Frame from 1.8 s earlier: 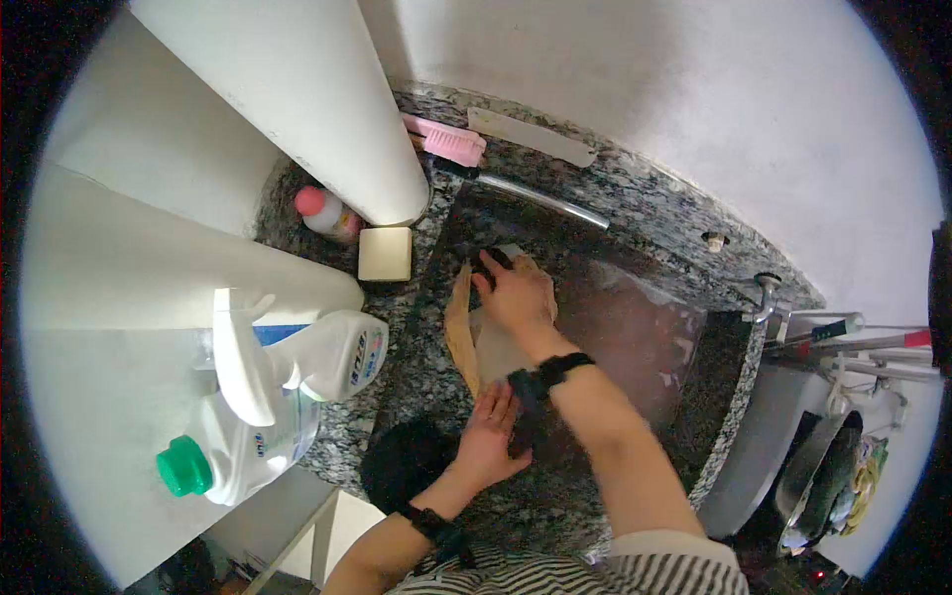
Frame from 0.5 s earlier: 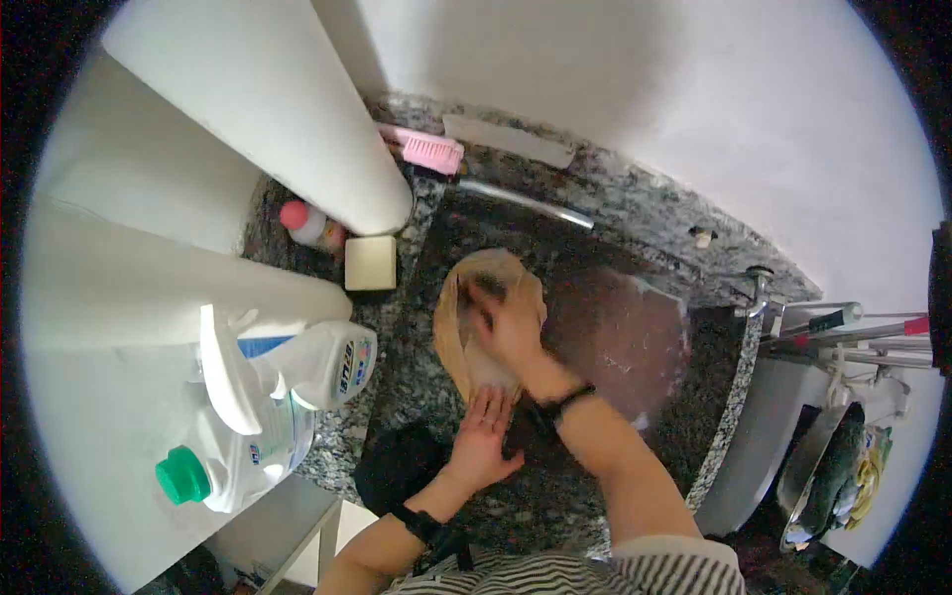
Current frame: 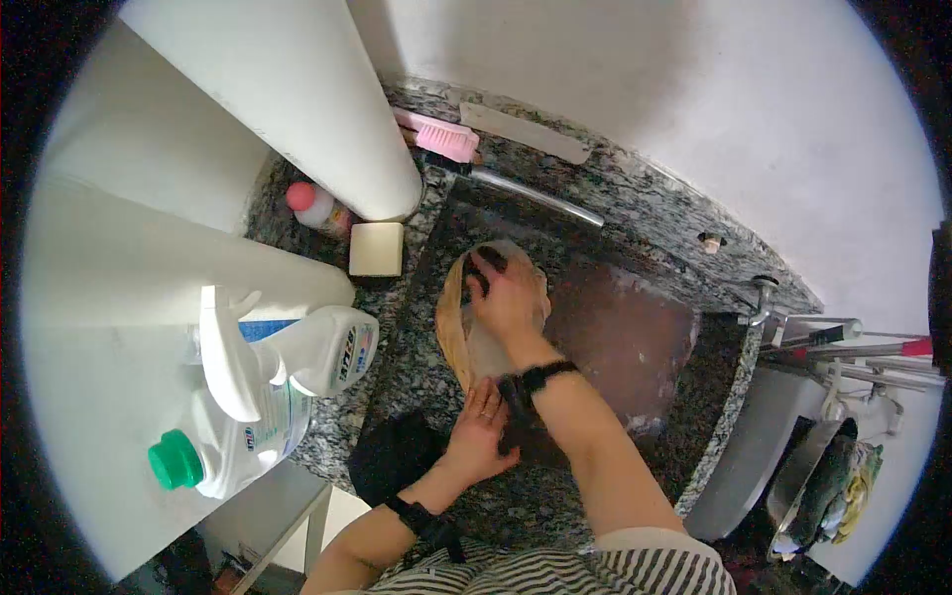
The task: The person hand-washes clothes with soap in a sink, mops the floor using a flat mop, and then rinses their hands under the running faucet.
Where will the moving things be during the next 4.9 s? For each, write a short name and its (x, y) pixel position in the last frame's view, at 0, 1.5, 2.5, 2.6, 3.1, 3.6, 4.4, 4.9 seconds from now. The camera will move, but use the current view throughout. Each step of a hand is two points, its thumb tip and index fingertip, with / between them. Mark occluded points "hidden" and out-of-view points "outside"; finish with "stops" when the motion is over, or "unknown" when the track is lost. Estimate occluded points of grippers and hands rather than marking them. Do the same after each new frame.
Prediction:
beige cloth garment: (474, 336) (476, 337) (543, 343) (578, 384) (586, 375) (602, 404) (576, 380) (594, 378)
brown scrub brush: (483, 268) (480, 280) hidden hidden hidden hidden (728, 407) (728, 407)
left hand: (513, 448)/(506, 397) (515, 448)/(506, 399) (558, 387)/(559, 383) (604, 420)/(605, 415) (569, 398)/(568, 376) (598, 370)/(605, 382) (570, 386)/(565, 373) (579, 351)/(584, 366)
right hand: (478, 279)/(483, 256) (471, 285)/(476, 260) (590, 380)/(585, 370) (621, 376)/(583, 364) (598, 378)/(601, 364) (613, 366)/(615, 373) (583, 376)/(584, 372) (607, 355)/(614, 368)

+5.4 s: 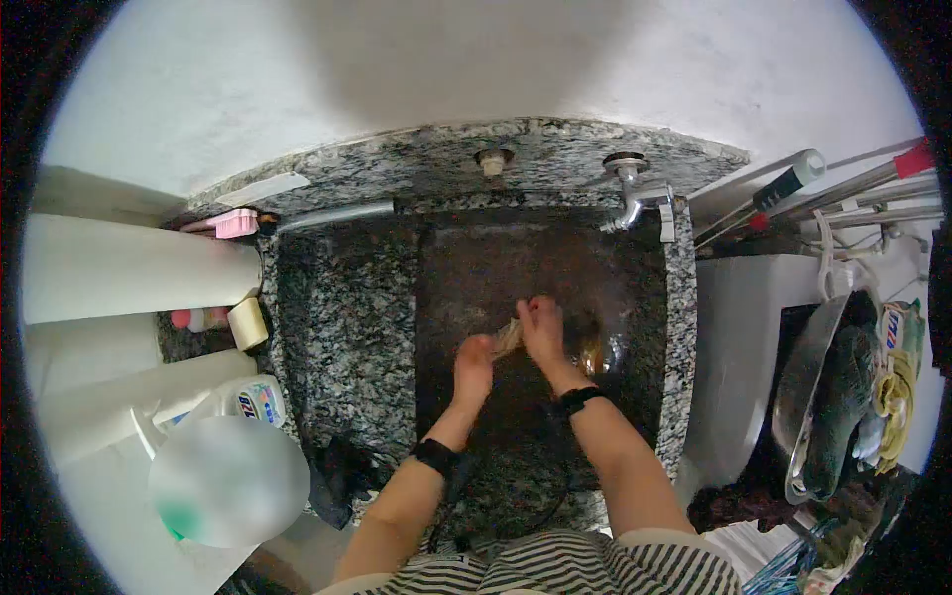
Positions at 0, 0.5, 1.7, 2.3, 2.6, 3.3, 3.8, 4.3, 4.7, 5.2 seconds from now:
beige cloth garment: (507, 339) (480, 367) (401, 435) (409, 427) (443, 445) (434, 448) (310, 448) (322, 405) (335, 354) (335, 354)
brown scrub brush: (592, 353) (592, 353) (364, 331) (343, 272) stops
blue flat mop with green grip: (748, 208) (748, 208) (748, 208) (748, 208) (748, 208) (748, 208) (743, 211) (739, 411) (691, 577) (626, 590)
left hand: (488, 339)/(490, 334) (486, 359)/(508, 372) (375, 476)/(389, 452) (359, 483)/(379, 484) (437, 501)/(432, 500) (438, 497)/(438, 479) (362, 495)/(313, 458) (363, 478)/(324, 443) (390, 522)/(369, 491) outside
right hand: (515, 308)/(526, 308) (478, 419)/(486, 410) (355, 378)/(376, 321) (362, 447)/(332, 437) (366, 448)/(371, 445) (456, 428)/(456, 430) (734, 185)/(744, 187) (757, 385)/(754, 391) (733, 585)/(723, 594) (650, 581)/(658, 577)

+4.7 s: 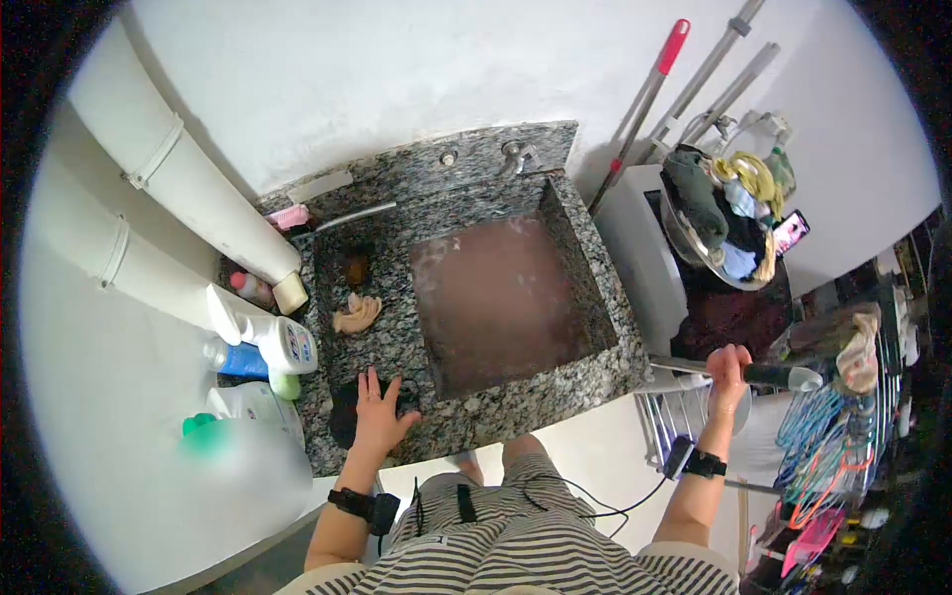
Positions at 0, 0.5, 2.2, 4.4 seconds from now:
blue flat mop with green grip: (692, 366) (657, 438) hidden hidden
left hand: (416, 417)/(396, 379) (562, 472)/(545, 416) unknown
right hand: (730, 344)/(734, 365) (666, 404)/(671, 398) unknown

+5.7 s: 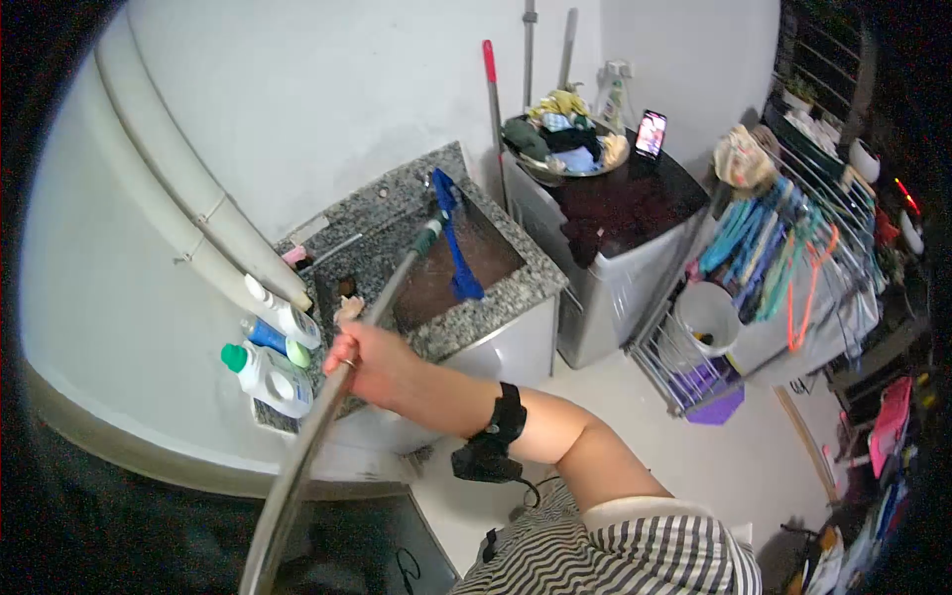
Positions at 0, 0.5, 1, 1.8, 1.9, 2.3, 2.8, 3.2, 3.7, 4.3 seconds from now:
blue flat mop with green grip: hidden hidden (812, 537) (876, 480) (876, 481) (857, 505) (846, 490) (801, 480) (808, 497) (783, 521)

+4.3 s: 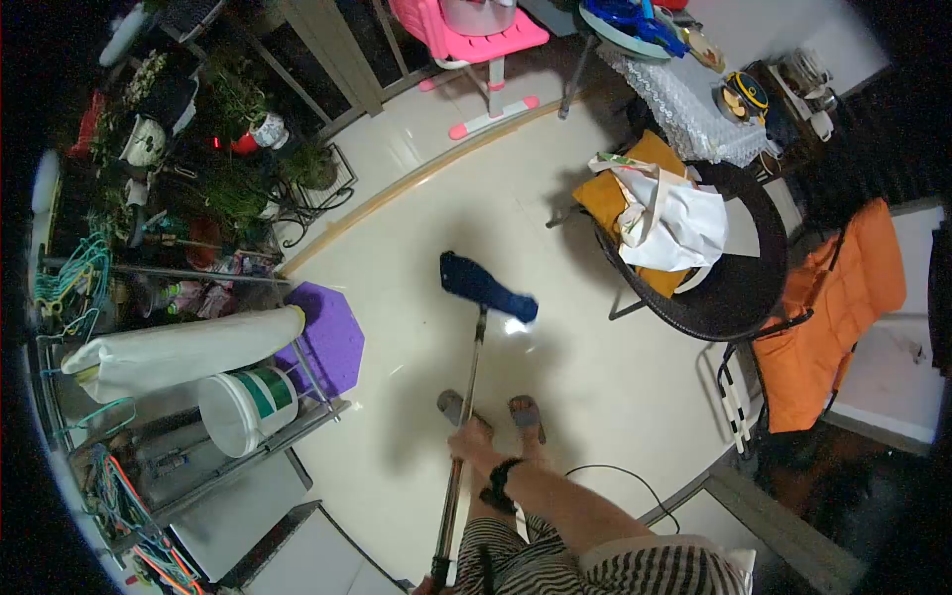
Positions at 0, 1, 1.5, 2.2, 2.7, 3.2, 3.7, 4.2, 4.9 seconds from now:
blue flat mop with green grip: (466, 409) (431, 446) (398, 544) (342, 393) (399, 473) (400, 594) (440, 564) (480, 548) outside
left hand: (421, 569)/(444, 581) (384, 557)/(394, 572) outside (358, 472)/(366, 477) (412, 591)/outside outside outside outside outside
right hand: (466, 453)/(471, 445) (444, 452)/(442, 441) (425, 566)/(420, 558) (352, 397)/(363, 375) (425, 480)/(426, 471) outside/(417, 592) (434, 556)/(444, 543) (499, 535)/(500, 534) outside

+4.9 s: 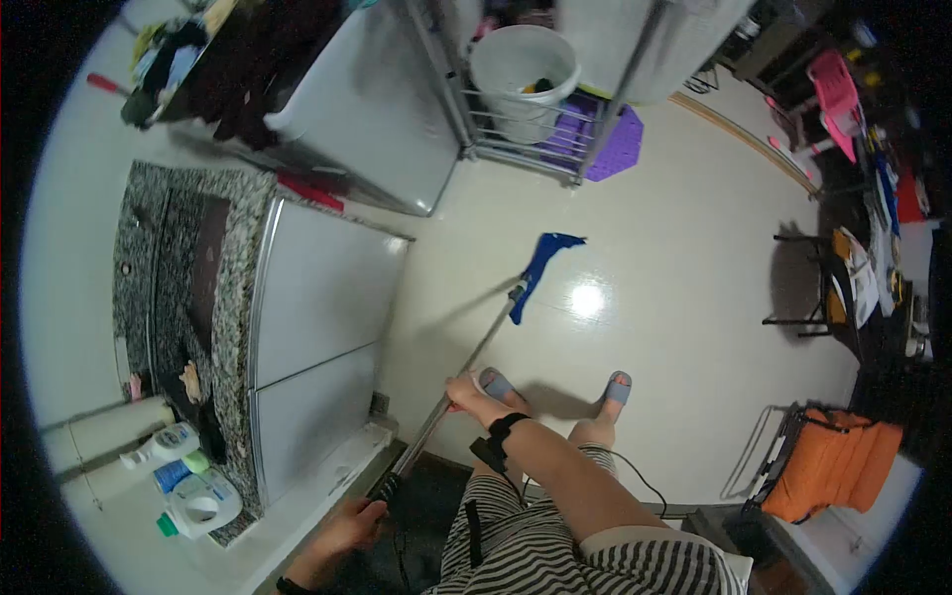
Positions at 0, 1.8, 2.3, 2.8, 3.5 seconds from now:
blue flat mop with green grip: (454, 390) hidden hidden outside (183, 497)

